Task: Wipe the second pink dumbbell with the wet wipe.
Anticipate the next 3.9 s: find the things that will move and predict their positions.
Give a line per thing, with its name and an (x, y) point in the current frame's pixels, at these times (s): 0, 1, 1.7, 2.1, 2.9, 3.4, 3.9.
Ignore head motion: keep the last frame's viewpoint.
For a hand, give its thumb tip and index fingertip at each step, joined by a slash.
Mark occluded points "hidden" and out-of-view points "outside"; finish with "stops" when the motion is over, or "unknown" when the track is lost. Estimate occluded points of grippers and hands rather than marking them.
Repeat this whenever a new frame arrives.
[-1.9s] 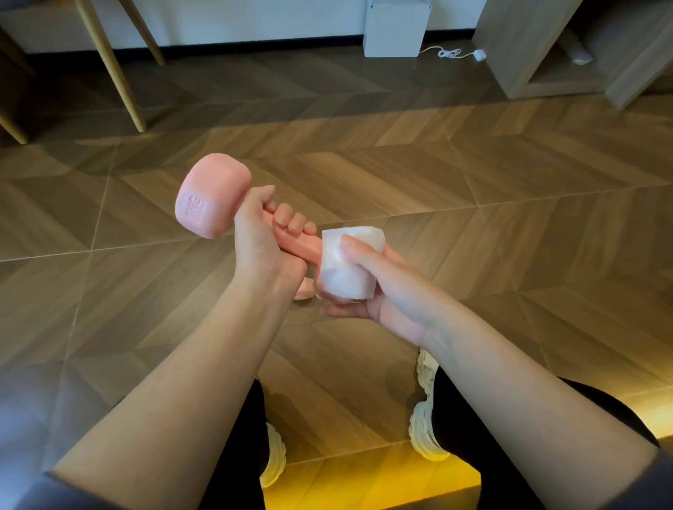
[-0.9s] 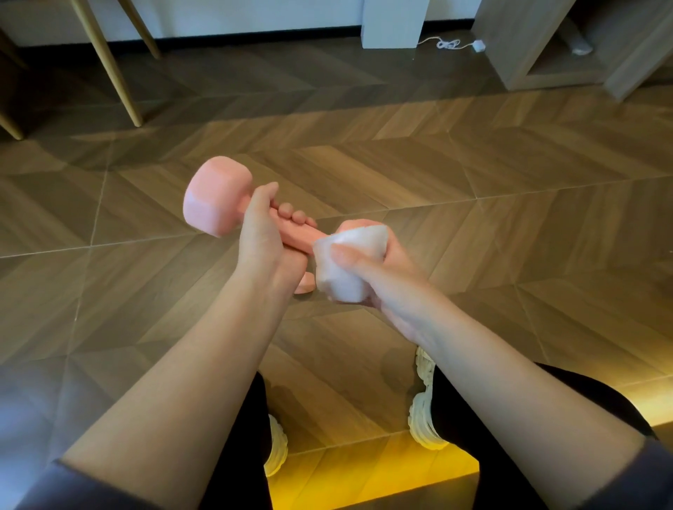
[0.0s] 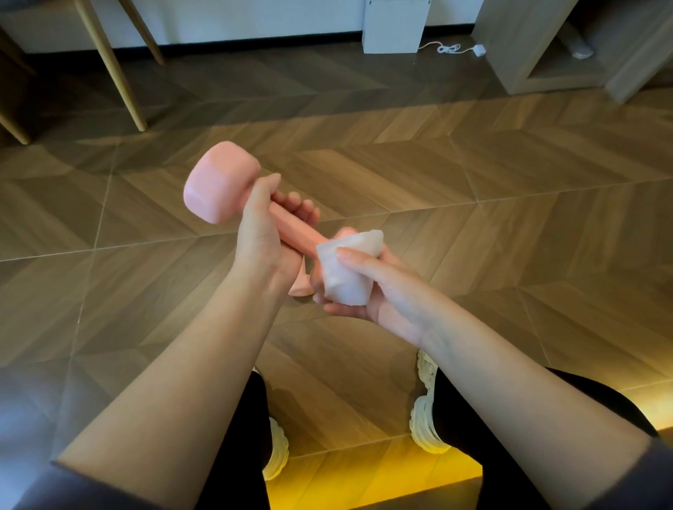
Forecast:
pink dumbbell: (287, 225) (282, 233) (284, 229) (287, 228) (289, 222) (272, 222) (282, 224)
white wet wipe: (348, 267) (350, 267) (344, 263) (348, 267) (358, 258) (344, 254) (360, 250)
left hand: (283, 176)/(281, 199) (276, 188)/(269, 211) (283, 184)/(274, 206) (285, 181)/(280, 203) (287, 175)/(283, 199) (273, 178)/(263, 201) (281, 181)/(271, 203)
right hand: (331, 254)/(327, 239) (336, 262)/(328, 239) (330, 243)/(339, 230) (329, 265)/(337, 238) (347, 238)/(329, 242) (335, 237)/(318, 238) (348, 233)/(335, 234)

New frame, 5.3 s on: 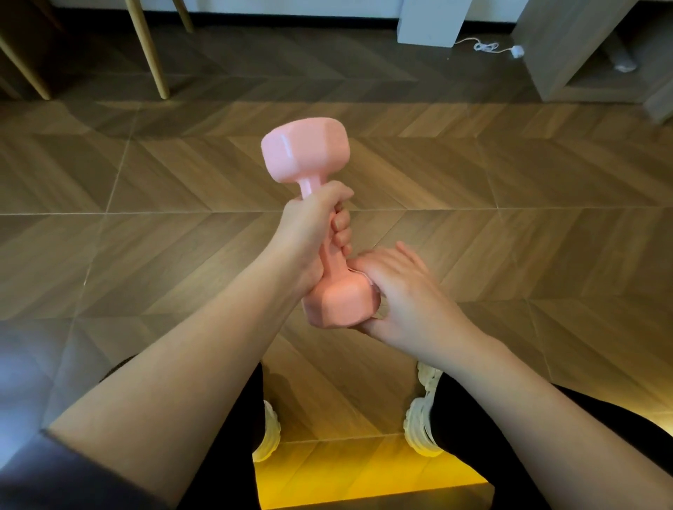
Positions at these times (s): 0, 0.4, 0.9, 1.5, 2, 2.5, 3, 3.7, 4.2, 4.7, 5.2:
pink dumbbell: (324, 227) (328, 224) (331, 218) (332, 220) (326, 220) (331, 220) (328, 211) (326, 225) (330, 228) (327, 224) (341, 229)
white wet wipe: hidden hidden (377, 272) (380, 287) (378, 283) (373, 285) (383, 270) (375, 281) (370, 272) stops
left hand: (352, 196)/(333, 208) (358, 196)/(338, 206) (362, 182)/(348, 202) (367, 181)/(350, 197) (352, 181)/(334, 192) (362, 186)/(346, 195) (356, 173)/(341, 190) (351, 188)/(335, 202) (355, 185)/(338, 200) (348, 177)/(331, 195) (375, 186)/(359, 205)
right hand: (345, 320)/(345, 272) (340, 317)/(346, 273) (344, 309)/(363, 262) (346, 310)/(363, 267) (337, 318)/(352, 264) (341, 312)/(354, 265) (341, 304)/(354, 256) (344, 309)/(355, 265) (348, 309)/(358, 271) (339, 314)/(355, 262) (342, 322)/(356, 287)

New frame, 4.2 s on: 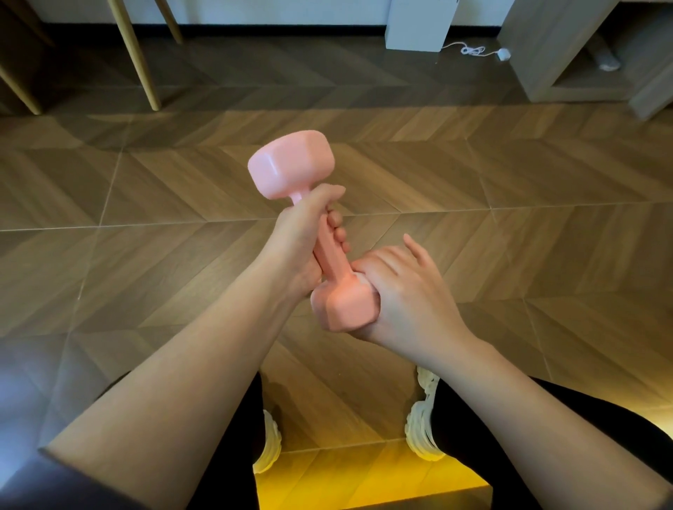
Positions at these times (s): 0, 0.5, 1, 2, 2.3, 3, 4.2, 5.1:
pink dumbbell: (322, 237) (319, 233) (333, 237) (328, 240) (329, 236) (322, 239) (320, 265) (324, 271)
white wet wipe: (364, 279) (366, 279) (365, 280) (364, 281) (372, 276) (366, 295) (405, 224) (403, 212)
left hand: (346, 193)/(329, 208) (338, 186)/(322, 203) (365, 194)/(350, 213) (355, 192)/(340, 206) (351, 195)/(340, 204) (351, 191)/(334, 206) (390, 271)/(359, 248) (405, 281)/(367, 257)
right hand: (343, 317)/(351, 278) (334, 322)/(348, 270) (338, 331)/(350, 294) (344, 322)/(354, 283) (338, 322)/(355, 278) (356, 335)/(342, 276) (413, 239)/(389, 217) (417, 236)/(392, 219)

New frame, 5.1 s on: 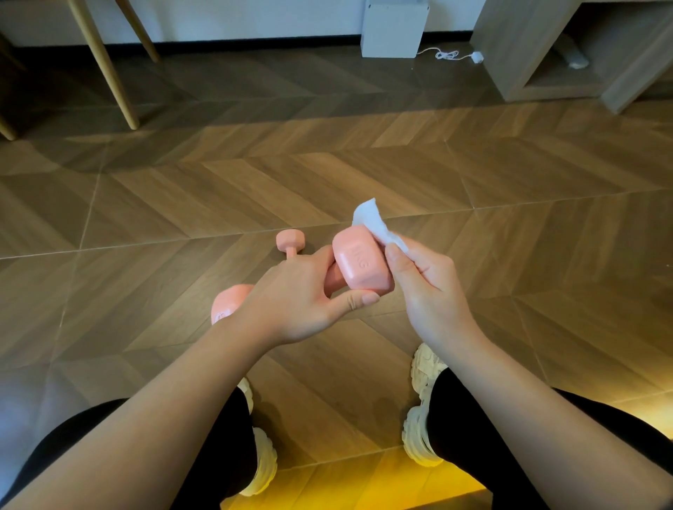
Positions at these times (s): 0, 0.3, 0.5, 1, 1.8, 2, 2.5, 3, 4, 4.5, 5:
pink dumbbell: (302, 287) (304, 286) (305, 287) (309, 287) (308, 286) (309, 289) (301, 282) (310, 288) (305, 301) (312, 285) (296, 291)
white wet wipe: (375, 224) (376, 231) (378, 224) (382, 219) (384, 222) (380, 223) (385, 239) (388, 232) (371, 244) (391, 236) (378, 263)
left hand: (381, 293)/(346, 269) (375, 280)/(352, 269) (377, 275)/(353, 267) (380, 279)/(357, 265) (377, 273)/(359, 270) (381, 280)/(357, 274) (357, 247)/(337, 264) (361, 257)/(343, 271) (353, 245)/(344, 271) (359, 243)/(331, 275) (367, 318)/(346, 288)
right hand: (391, 246)/(364, 231) (390, 248)/(367, 229) (393, 244)/(368, 226) (394, 238)/(367, 232) (396, 243)/(366, 246) (394, 245)/(368, 231) (398, 247)/(369, 259) (404, 244)/(375, 257) (388, 256)/(363, 238) (401, 237)/(380, 268) (353, 291)/(349, 259)

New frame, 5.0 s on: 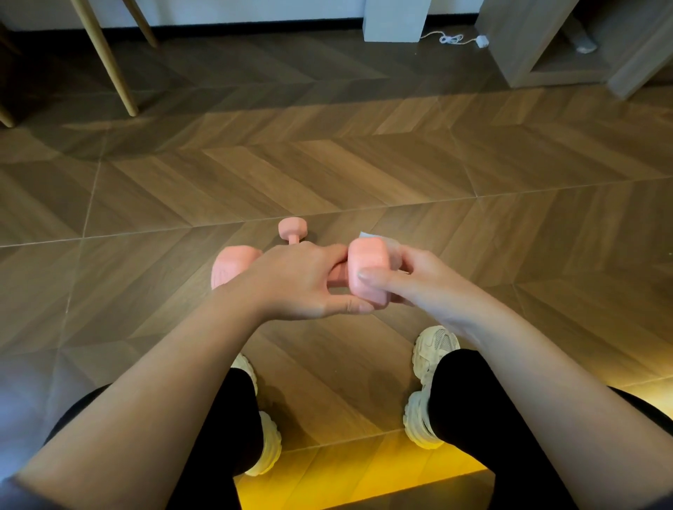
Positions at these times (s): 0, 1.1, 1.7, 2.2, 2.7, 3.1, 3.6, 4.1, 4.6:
pink dumbbell: (301, 274) (282, 212) (290, 219) (280, 224) (282, 223) (281, 226) (278, 223) (277, 220) (273, 217)
white wet wipe: (383, 246) (366, 219) (355, 255) (345, 252) (348, 244) (341, 254) (338, 253) (343, 248) (336, 256)
left hand: (372, 301)/(350, 272) (291, 176)/(279, 197) (299, 182)/(285, 203) (288, 188)/(274, 209) (294, 189)/(278, 209) (292, 193)/(276, 213) (283, 177)/(274, 203) (288, 181)/(274, 203) (283, 179)/(268, 202)
right hand: (357, 274)/(354, 243) (346, 248)/(350, 216) (337, 258)/(337, 238) (335, 253)/(332, 235) (343, 227)/(331, 236) (328, 244)/(331, 240) (329, 245)/(338, 228) (334, 235)/(337, 227) (324, 265)/(334, 222)

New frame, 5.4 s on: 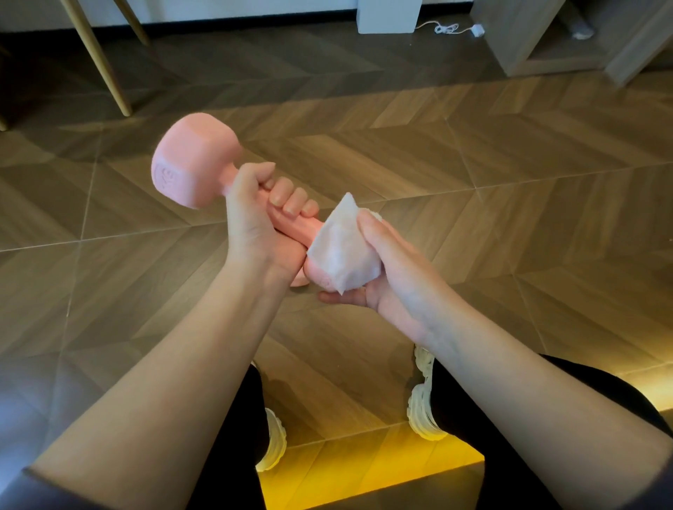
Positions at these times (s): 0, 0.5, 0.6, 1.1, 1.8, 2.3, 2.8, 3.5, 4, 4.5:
pink dumbbell: (271, 210) (284, 209) (280, 214) (278, 216) (283, 215) (279, 215) (289, 209) (278, 216) (289, 217) (282, 214)
white wet wipe: (344, 246) (346, 254) (339, 257) (339, 267) (345, 252) (340, 264) (362, 246) (341, 271) (352, 253) (344, 262)
left hand: (279, 171)/(264, 191) (287, 157)/(280, 184) (287, 164)/(279, 192) (289, 179)/(273, 200) (290, 167)/(280, 193) (287, 175)/(274, 198) (292, 162)/(283, 187) (281, 175)/(270, 198) (297, 175)/(286, 197) (288, 177)/(277, 196)
right hand: (353, 216)/(333, 218) (343, 234)/(339, 211) (335, 232)/(338, 214) (325, 235)/(336, 216) (345, 222)/(348, 205) (326, 234)/(343, 209) (365, 218)/(350, 213) (326, 248)/(341, 214) (359, 219)/(353, 211) (342, 222)/(343, 217)

